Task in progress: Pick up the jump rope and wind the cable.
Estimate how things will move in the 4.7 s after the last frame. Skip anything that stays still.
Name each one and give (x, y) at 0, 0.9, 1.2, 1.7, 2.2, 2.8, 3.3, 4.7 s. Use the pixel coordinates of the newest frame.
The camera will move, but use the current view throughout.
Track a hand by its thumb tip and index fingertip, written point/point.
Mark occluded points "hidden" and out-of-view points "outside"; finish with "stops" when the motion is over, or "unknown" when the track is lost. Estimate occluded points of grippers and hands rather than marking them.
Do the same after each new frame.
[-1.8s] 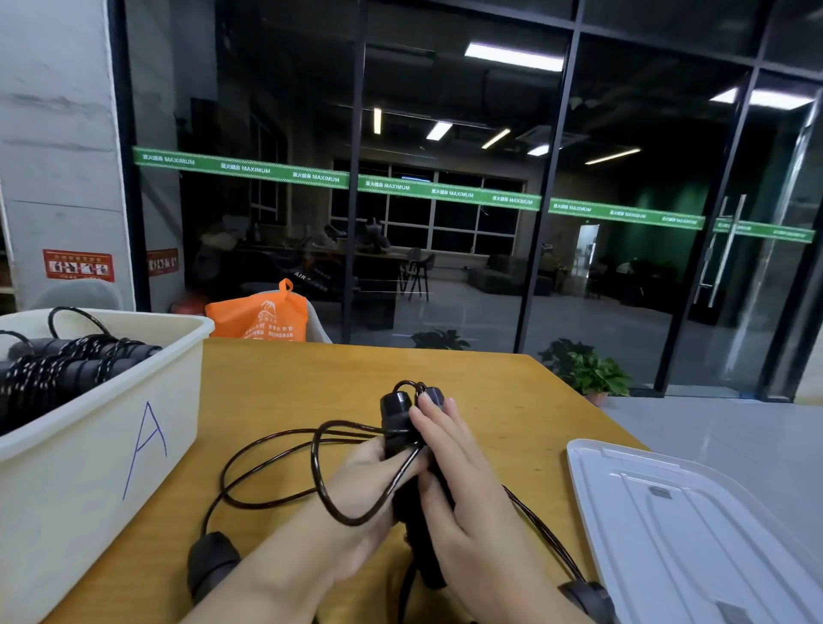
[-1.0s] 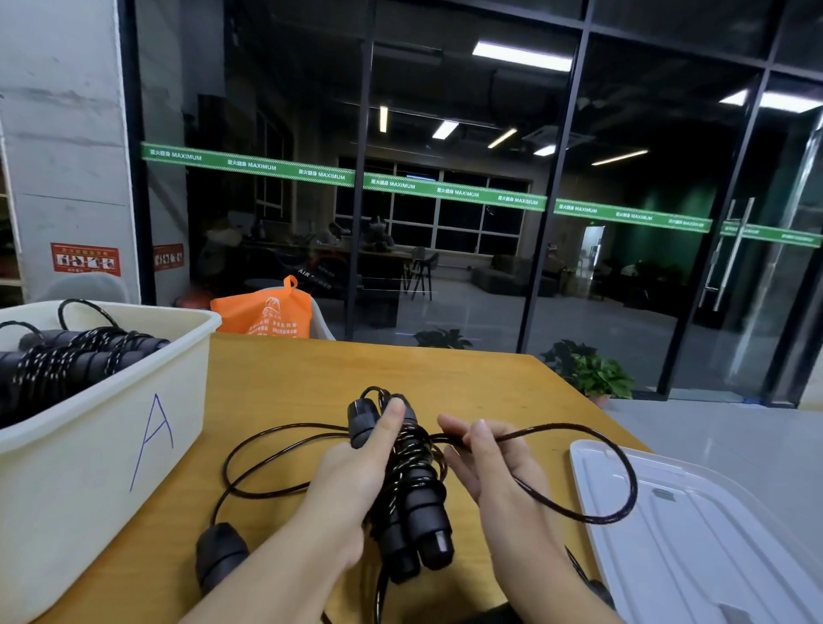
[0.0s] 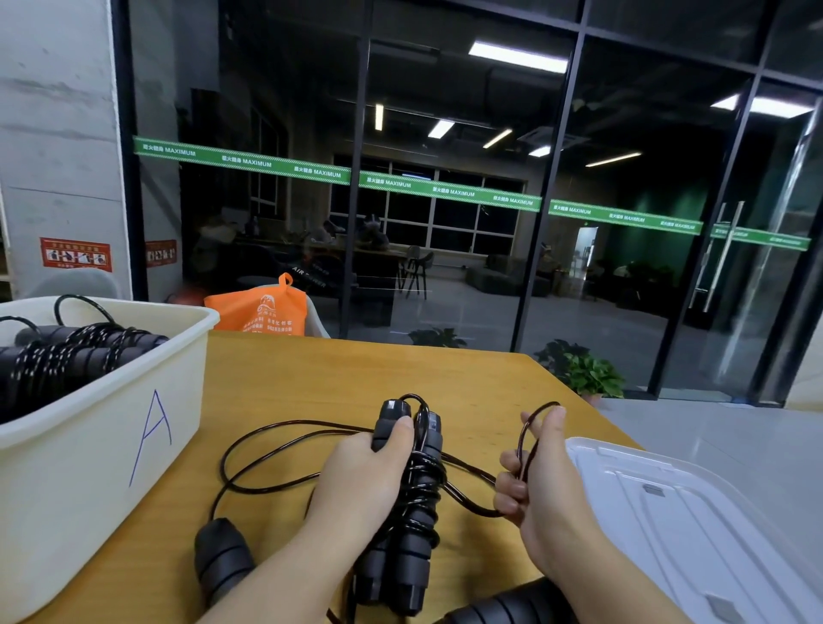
black jump rope with foam handles: (409, 502) (418, 501) (421, 497) (422, 492) (429, 496) (406, 456) (422, 477) (444, 449)
left hand: (403, 410)/(398, 463) (430, 417)/(413, 460) (430, 411)/(410, 455) (415, 394)/(411, 452) (455, 403)/(450, 444) (378, 368)/(433, 404) (408, 377)/(463, 444) (394, 389)/(420, 399)
right hand: (561, 399)/(516, 407) (454, 446)/(454, 414) (458, 443)/(437, 411) (454, 437)/(446, 424) (456, 438)/(433, 407) (434, 434)/(410, 415) (458, 439)/(444, 441) (419, 470)/(452, 386)

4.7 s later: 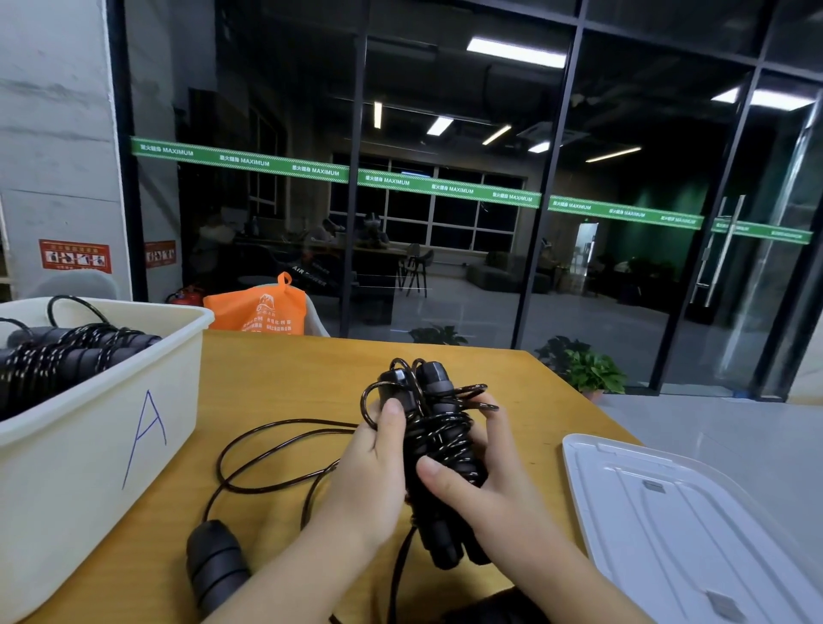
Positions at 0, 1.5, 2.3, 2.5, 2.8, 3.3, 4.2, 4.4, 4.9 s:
black jump rope with foam handles: (440, 448) (476, 430) (463, 428) (459, 426) (452, 429) (471, 426) (452, 428) (437, 424) (394, 365)
left hand: (389, 387)/(416, 397) (383, 390)/(406, 400) (436, 430)/(411, 407) (413, 467)/(389, 422) (400, 446)/(385, 449) (440, 435)/(417, 472) (370, 460)/(427, 361) (306, 420)/(358, 340) (252, 297)/(306, 350)
right hand: (414, 469)/(448, 384) (453, 445)/(476, 409) (440, 448)/(482, 383) (443, 453)/(480, 381) (435, 454)/(473, 383) (442, 442)/(479, 384) (451, 451)/(450, 410) (448, 442)/(434, 411) (391, 401)/(396, 351)

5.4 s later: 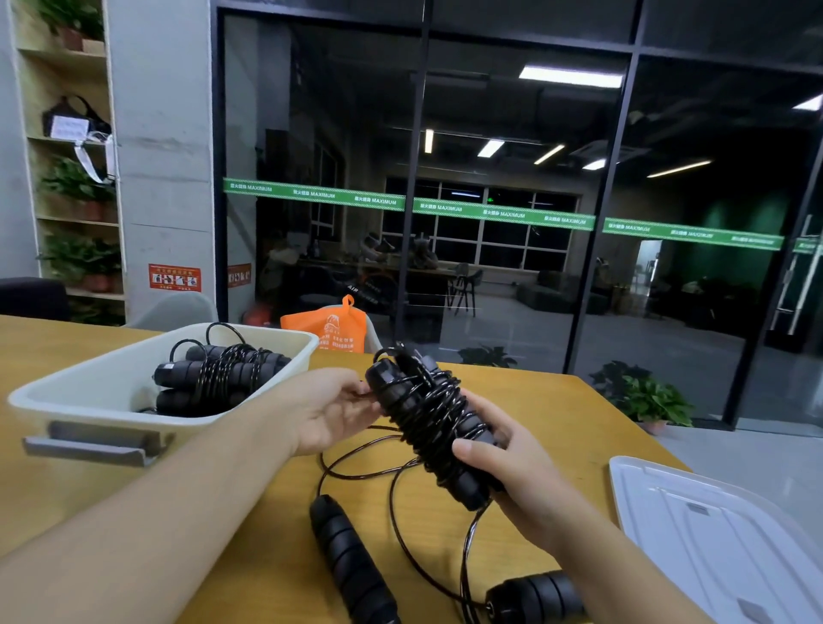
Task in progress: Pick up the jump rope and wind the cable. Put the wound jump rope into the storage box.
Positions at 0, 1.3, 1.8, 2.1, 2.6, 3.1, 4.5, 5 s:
black jump rope with foam handles: (432, 418) (230, 344) (214, 366) (197, 368) (186, 400) (188, 410) (204, 404) (174, 398)
left hand: (373, 392)/(380, 387) (228, 300)/(212, 341) (213, 335)/(197, 373) unknown
right hand: (448, 460)/(441, 390) (242, 355)/(252, 323) (243, 337)/(252, 328) (232, 344)/(243, 344) (217, 399)/(234, 403) (214, 405)/(211, 408) (291, 376)/(288, 362) (431, 487)/(423, 483)

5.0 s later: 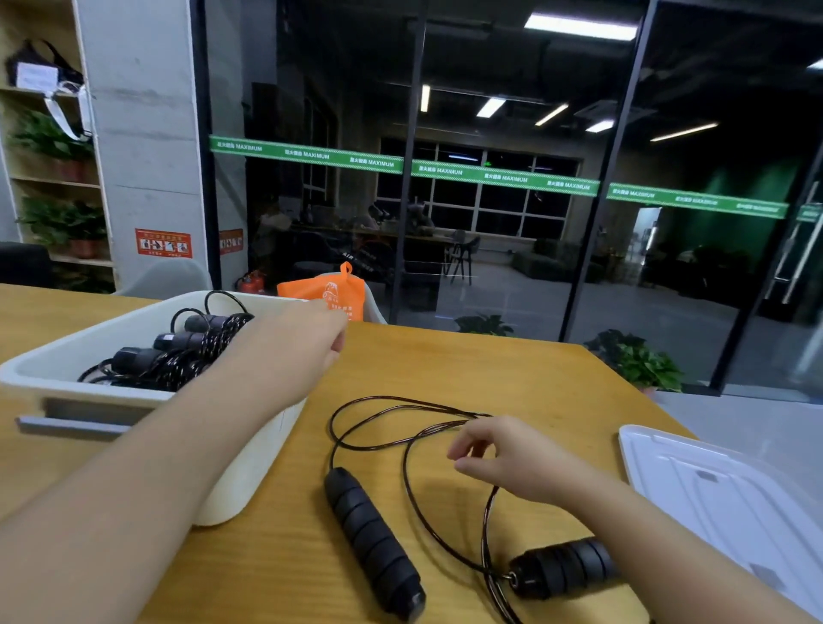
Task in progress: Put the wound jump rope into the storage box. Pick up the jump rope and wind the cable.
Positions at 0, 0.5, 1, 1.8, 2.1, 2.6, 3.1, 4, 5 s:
black jump rope with foam handles: (437, 515) (498, 550) (473, 516) (425, 474) (428, 488) (442, 503) (471, 490) (462, 451) (556, 424)
left hand: (333, 336)/(334, 341) (410, 448)/(400, 428) (360, 469)/(350, 431) (386, 408)/(391, 411) (399, 391)/(411, 412) (395, 391)/(397, 389) (426, 406)/(441, 416) (432, 389)/(432, 385) (463, 385)/(466, 347)
right hand: (449, 461)/(440, 457) (526, 568)/(503, 530) (502, 515)/(513, 519) (466, 442)/(455, 391) (423, 448)/(424, 446) (389, 495)/(395, 475) (420, 494)/(412, 447) (407, 475)/(429, 412) (493, 473)/(480, 436)

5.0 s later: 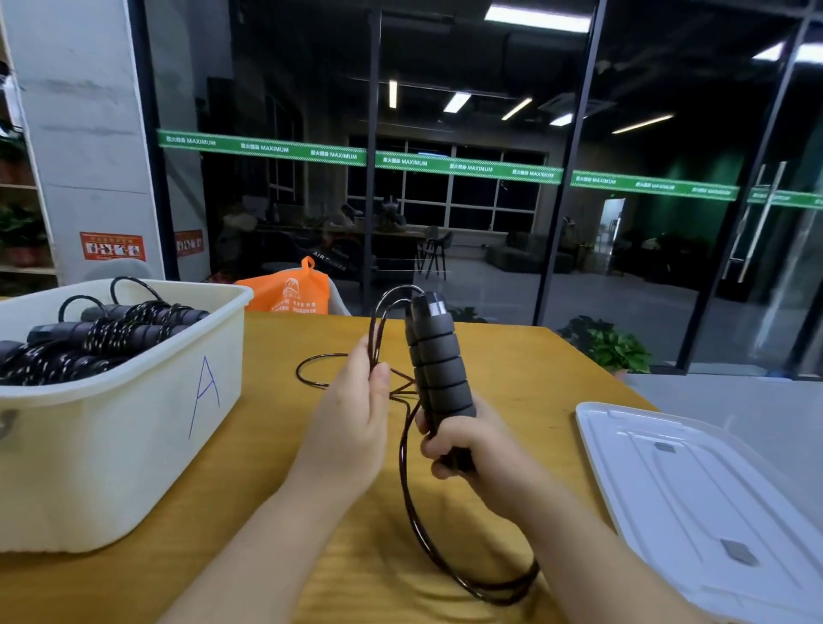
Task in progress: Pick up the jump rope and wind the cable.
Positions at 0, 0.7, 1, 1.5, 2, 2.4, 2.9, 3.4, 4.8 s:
black jump rope with foam handles: (440, 376) (478, 348) (482, 355) (487, 355) (489, 357) (510, 345) (405, 442) (397, 440) (468, 371)
left hand: (388, 360)/(395, 319) (435, 406)/(449, 322) (450, 413)/(458, 338) (455, 431)/(442, 434) (469, 434)/(466, 465) (447, 427)/(427, 471) (355, 430)/(370, 412) (401, 403)/(383, 415) (478, 414)/(441, 439)
right hand: (429, 458)/(419, 418) (444, 377)/(432, 369) (436, 362)/(427, 380) (442, 376)/(434, 380) (451, 366)/(440, 378) (475, 380)/(459, 363) (417, 465)/(393, 421) (404, 436)/(408, 386) (449, 427)/(447, 413)

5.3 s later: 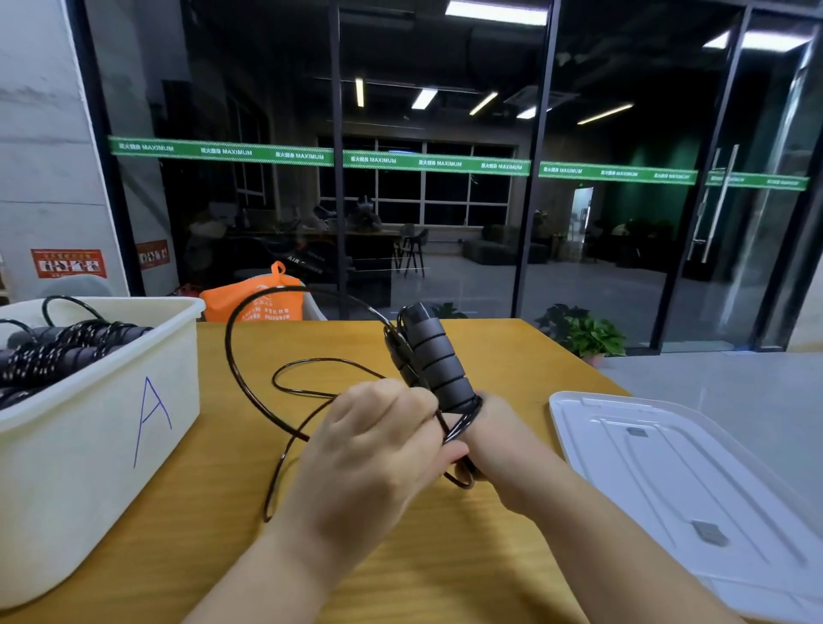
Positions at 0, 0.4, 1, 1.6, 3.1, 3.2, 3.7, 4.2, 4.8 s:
black jump rope with foam handles: (436, 380) (440, 380) (423, 394) (400, 408) (399, 394) (393, 402) (356, 409) (389, 393) (390, 394)
left hand: (461, 432)/(431, 434) (460, 437)/(433, 446) (421, 407)/(407, 453) (367, 421)/(398, 406) (417, 409)/(395, 381) (408, 412)/(410, 390) (393, 391)/(371, 382) (410, 399)/(387, 392) (384, 378)/(399, 403)
right hand: (433, 426)/(437, 423) (426, 428)/(432, 418) (403, 443)/(398, 438) (401, 448)/(353, 454) (438, 446)/(371, 442) (433, 439)/(360, 445) (386, 473)/(373, 404) (412, 478)/(393, 443) (424, 434)/(368, 430)

